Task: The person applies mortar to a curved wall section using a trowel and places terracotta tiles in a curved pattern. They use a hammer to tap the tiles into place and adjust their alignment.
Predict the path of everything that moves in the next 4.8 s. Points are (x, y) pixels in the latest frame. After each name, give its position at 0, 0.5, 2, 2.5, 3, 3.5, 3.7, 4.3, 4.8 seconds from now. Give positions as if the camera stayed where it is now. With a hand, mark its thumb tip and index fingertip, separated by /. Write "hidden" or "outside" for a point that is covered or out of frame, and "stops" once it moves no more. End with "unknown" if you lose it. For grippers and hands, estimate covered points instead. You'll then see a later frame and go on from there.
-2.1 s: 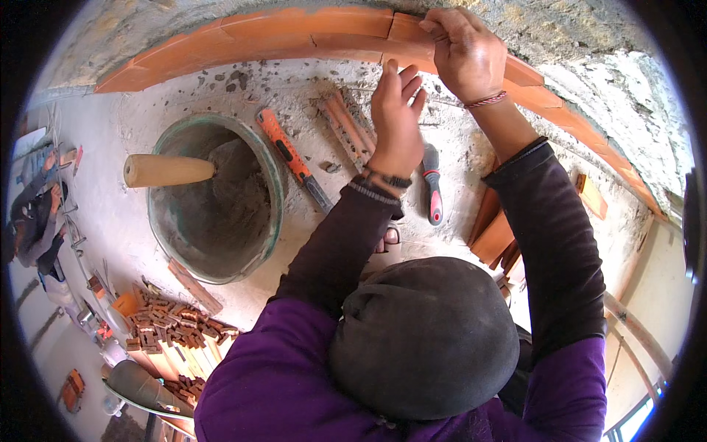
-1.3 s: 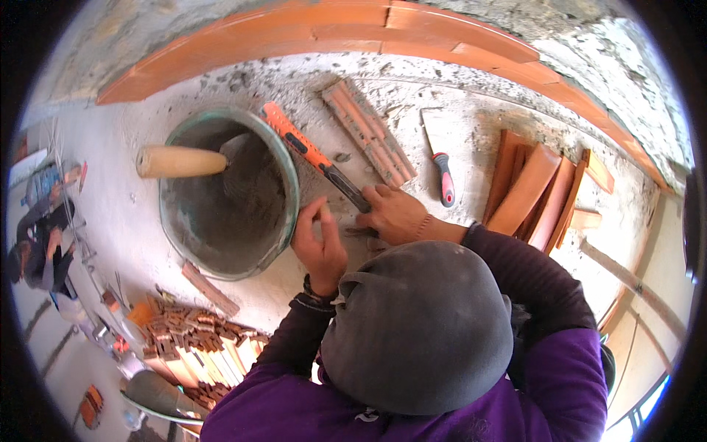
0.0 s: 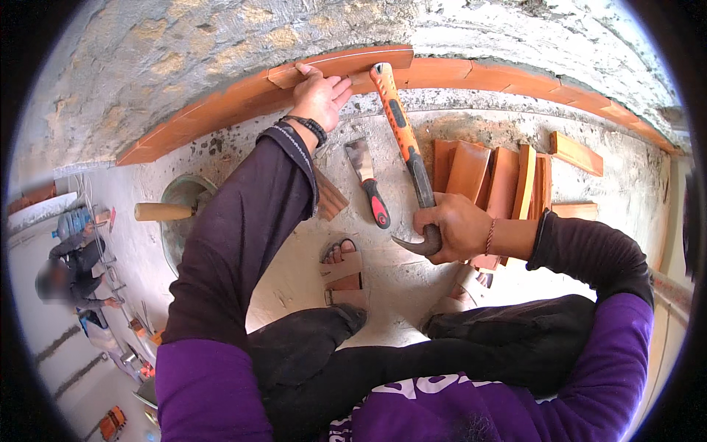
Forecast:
claw hammer with orange and black handle: (414, 164) (390, 174) (358, 173) (362, 165) (365, 163) (383, 165) (384, 164) (394, 168) (399, 179)
left hand: (303, 60)/(329, 79) (307, 60)/(324, 73) (265, 103)/(293, 82) (255, 100)/(293, 76) (262, 89)/(295, 62) (277, 79)/(309, 57) (276, 80)/(303, 57) (265, 78)/(299, 66) (261, 78)/(295, 65)
right hand: (432, 256)/(426, 233) (436, 255)/(426, 236) (445, 244)/(434, 226) (457, 226)/(443, 212) (450, 230)/(442, 218) (457, 239)/(449, 218) (459, 242)/(448, 221) (450, 246)/(449, 226) (448, 256)/(439, 239)

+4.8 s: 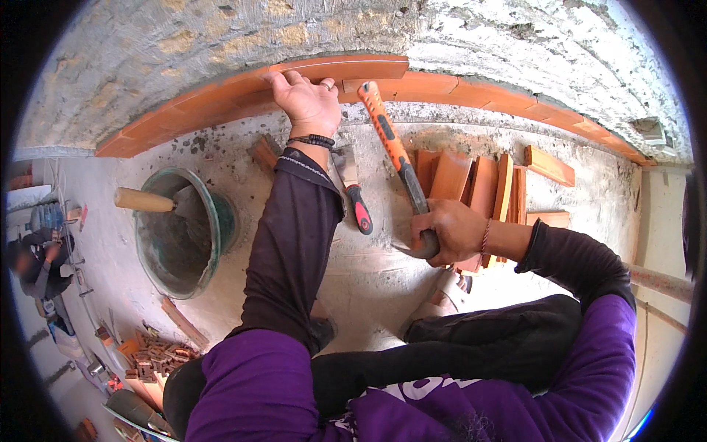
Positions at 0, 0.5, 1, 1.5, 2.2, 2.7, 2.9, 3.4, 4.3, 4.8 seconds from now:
claw hammer with orange and black handle: (404, 169) (396, 159) (389, 164) (389, 158) (374, 158) (372, 162) (368, 158) (376, 161) (391, 162) (390, 160)
left hand: (260, 73)/(290, 68) (268, 69)/(291, 65) (267, 71)/(293, 67) (287, 70)/(298, 69) (261, 95)/(294, 71) (262, 93)/(299, 67) (262, 92)/(296, 64) (264, 86)/(295, 64) (265, 78)/(288, 69) unknown
right hand: (432, 258)/(424, 241) (424, 248)/(418, 231) (422, 258)/(412, 237) (418, 248)/(407, 229) (406, 249)/(396, 228) (406, 255)/(393, 234) (403, 248)/(390, 226) (407, 250)/(397, 228) (413, 253)/(406, 231) (415, 249)/(406, 230)

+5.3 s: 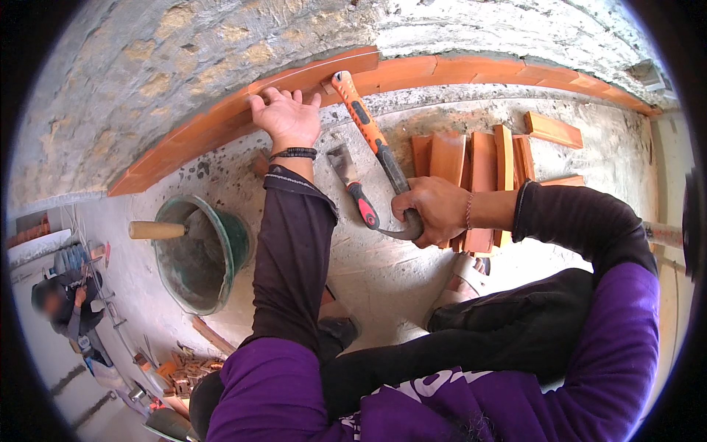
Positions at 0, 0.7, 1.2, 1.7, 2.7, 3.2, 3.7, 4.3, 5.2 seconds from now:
claw hammer with orange and black handle: (382, 151) (380, 157) (383, 156) (379, 151) (368, 152) (386, 153) (383, 170) (394, 168) (392, 178)
left hand: (247, 94)/(270, 85) (249, 97)/(272, 83) (256, 98)/(273, 82) (274, 84)/(284, 77) (264, 92)/(274, 89) (269, 86)/(280, 80) (268, 84)/(290, 74) (312, 300)/(323, 303) (345, 264)/(343, 260)
right hand: (422, 240)/(411, 220) (418, 246)/(406, 226) (423, 247)/(410, 226) (421, 240)/(408, 220) (414, 238)/(399, 217) (424, 239)/(412, 219) (419, 256)/(411, 236) (390, 252)/(390, 226) (140, 254)/(143, 239)

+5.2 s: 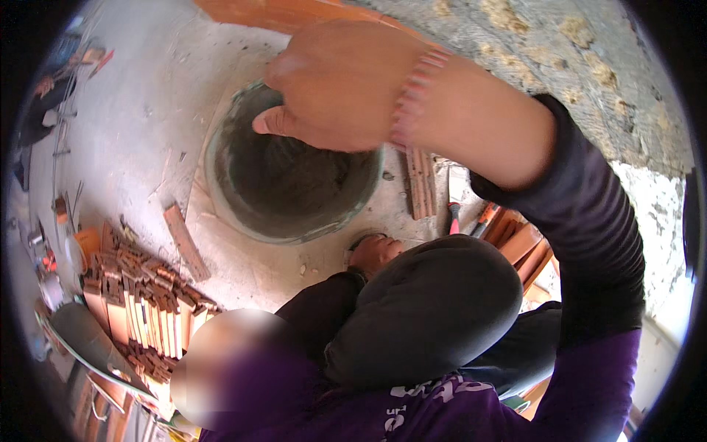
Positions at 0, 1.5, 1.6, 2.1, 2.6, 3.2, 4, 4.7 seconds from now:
mortar trowel with wooden handle: hidden (476, 187) (506, 184) (527, 175) (530, 156) (535, 169) (546, 172) (555, 180)
right hand: (279, 114)/(295, 95) (517, 225)/(515, 226) (533, 222)/(529, 228) (556, 192)/(542, 205) (558, 179)/(560, 191) (560, 194)/(565, 196) (569, 196)/(572, 200) (578, 201)/(582, 207)

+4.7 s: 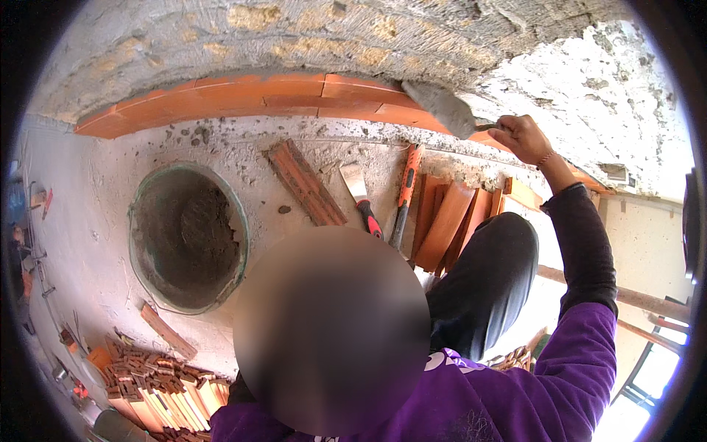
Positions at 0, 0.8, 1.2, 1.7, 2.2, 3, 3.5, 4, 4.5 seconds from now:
mortar trowel with wooden handle: (464, 122) (263, 189) (303, 184) (462, 184) (468, 167) (477, 173) (446, 201) (334, 172) (286, 217)
green mortar bucket: (189, 238) (189, 238) (188, 237) (186, 238) (192, 231) (202, 229) (204, 217) (216, 215) (211, 219)
right hand: (493, 131)/(504, 133) (317, 212)/(297, 194) (345, 184)/(335, 175) (473, 212)/(478, 221) (466, 176)/(464, 191) (486, 177)/(479, 193) (484, 224)/(473, 234) (377, 204)/(380, 196) (328, 232)/(340, 224)

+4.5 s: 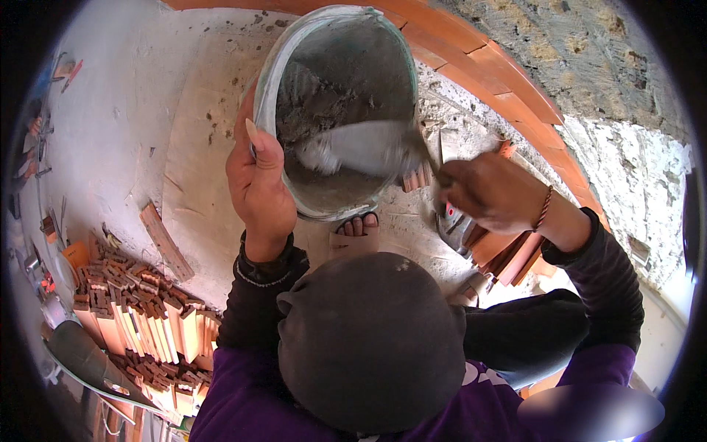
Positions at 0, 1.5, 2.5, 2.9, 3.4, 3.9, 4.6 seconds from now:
mortar trowel with wooden handle: (400, 155) (396, 123) (383, 141) (382, 140) (387, 127) (392, 111) (431, 122)
green mortar bucket: (335, 114) (335, 120) (334, 122) (330, 122) (309, 116) (296, 142) (353, 161)
long terracotta tile: (494, 245) (494, 245) (494, 245) (494, 245) (494, 245) (494, 245) (501, 227)
left hand: (257, 131)/(268, 87) (265, 147)/(272, 88) (246, 169)/(240, 141) (247, 154)/(249, 126) (204, 159)/(211, 132) (181, 178)/(212, 157) (187, 215)/(167, 180)
right hand: (449, 189)/(457, 186) (420, 135)/(436, 131) (402, 149)/(420, 149) (415, 145)/(438, 149) (388, 116)/(404, 98) (382, 54)/(380, 28) (508, 207)/(514, 188)

